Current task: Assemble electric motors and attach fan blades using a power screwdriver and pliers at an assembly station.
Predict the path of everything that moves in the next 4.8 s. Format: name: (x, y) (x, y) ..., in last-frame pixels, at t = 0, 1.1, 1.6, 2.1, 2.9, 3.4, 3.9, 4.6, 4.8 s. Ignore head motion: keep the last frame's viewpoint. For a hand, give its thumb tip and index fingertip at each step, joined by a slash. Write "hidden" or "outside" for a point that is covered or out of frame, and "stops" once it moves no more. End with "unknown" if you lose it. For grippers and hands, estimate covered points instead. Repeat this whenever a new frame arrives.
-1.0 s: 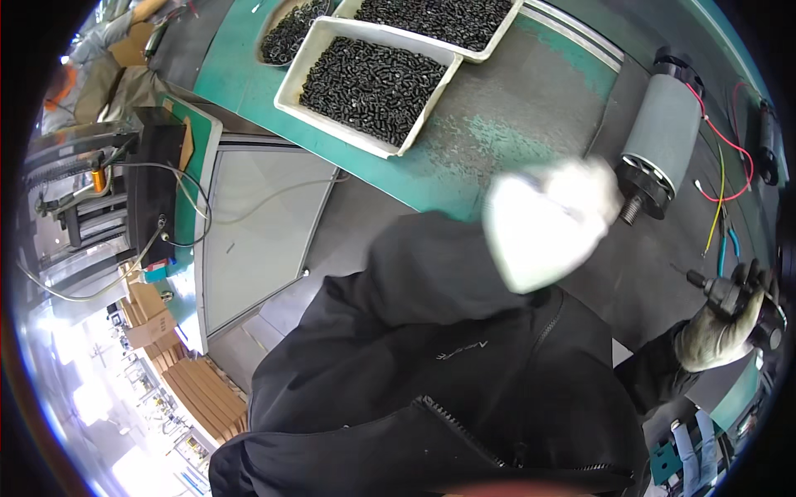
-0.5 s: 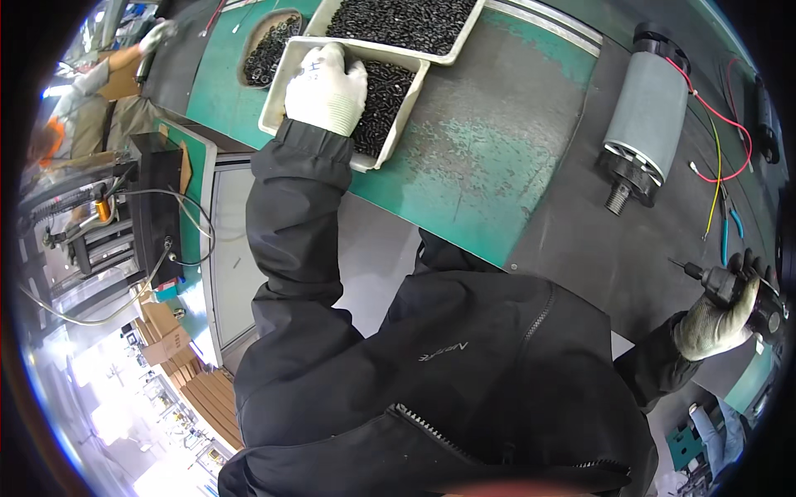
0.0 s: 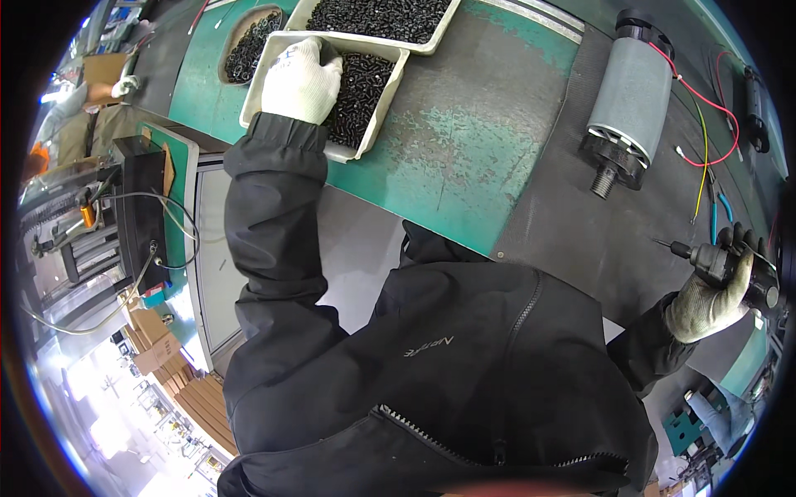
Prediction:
grey cylindrical electric motor with fan and wires: (631, 102) (631, 102) (631, 102) (631, 102) (631, 102) (632, 110) (630, 111) (630, 122) (614, 119)
black and grey power screwdriver: (725, 266) (724, 260) (725, 264) (745, 296) (741, 284) (718, 227) (696, 217) (757, 279) (762, 289)
small black screw: hidden hidden hidden hidden (640, 216) (621, 179) hidden hidden hidden
left hand: (334, 56)/(324, 55) (312, 80)/(308, 69) (294, 73)/(289, 65) (524, 132)/(521, 106) (635, 196)/(631, 217) (606, 186)/(615, 203) (612, 196)/(612, 204) (600, 189)/(624, 218) (593, 188)/(619, 219)

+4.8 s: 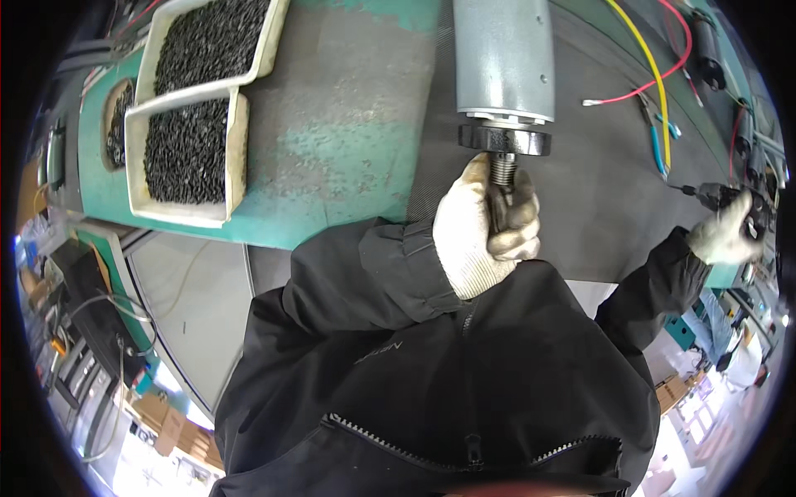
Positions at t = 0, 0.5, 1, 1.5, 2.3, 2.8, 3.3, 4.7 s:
grey cylindrical electric motor with fan and wires: (504, 65) (512, 65) (512, 65) (512, 65) (512, 65) (502, 56) (614, 168) (559, 19)
blue-handled pliers: (657, 127) (667, 130) (687, 188) (721, 164) (684, 115) (585, 20) (744, 233) (666, 104)
small black retaining ring: hidden hidden hidden hidden (586, 3) (641, 105) (660, 173) hidden
left hand: (492, 153)/(529, 183) (217, 209)/(250, 178) (122, 130)/(113, 137) outside/(512, 7) outside/(567, 4) outside (601, 314)/(753, 116) (293, 275)/(295, 282)
right hand: (747, 200)/(754, 212) (665, 145)/(680, 126) (685, 197)/(686, 191) (657, 154)/(704, 78) (651, 141)/(694, 58) (576, 36)/(564, 20) (736, 267)/(744, 167) (615, 30)/(587, 15)

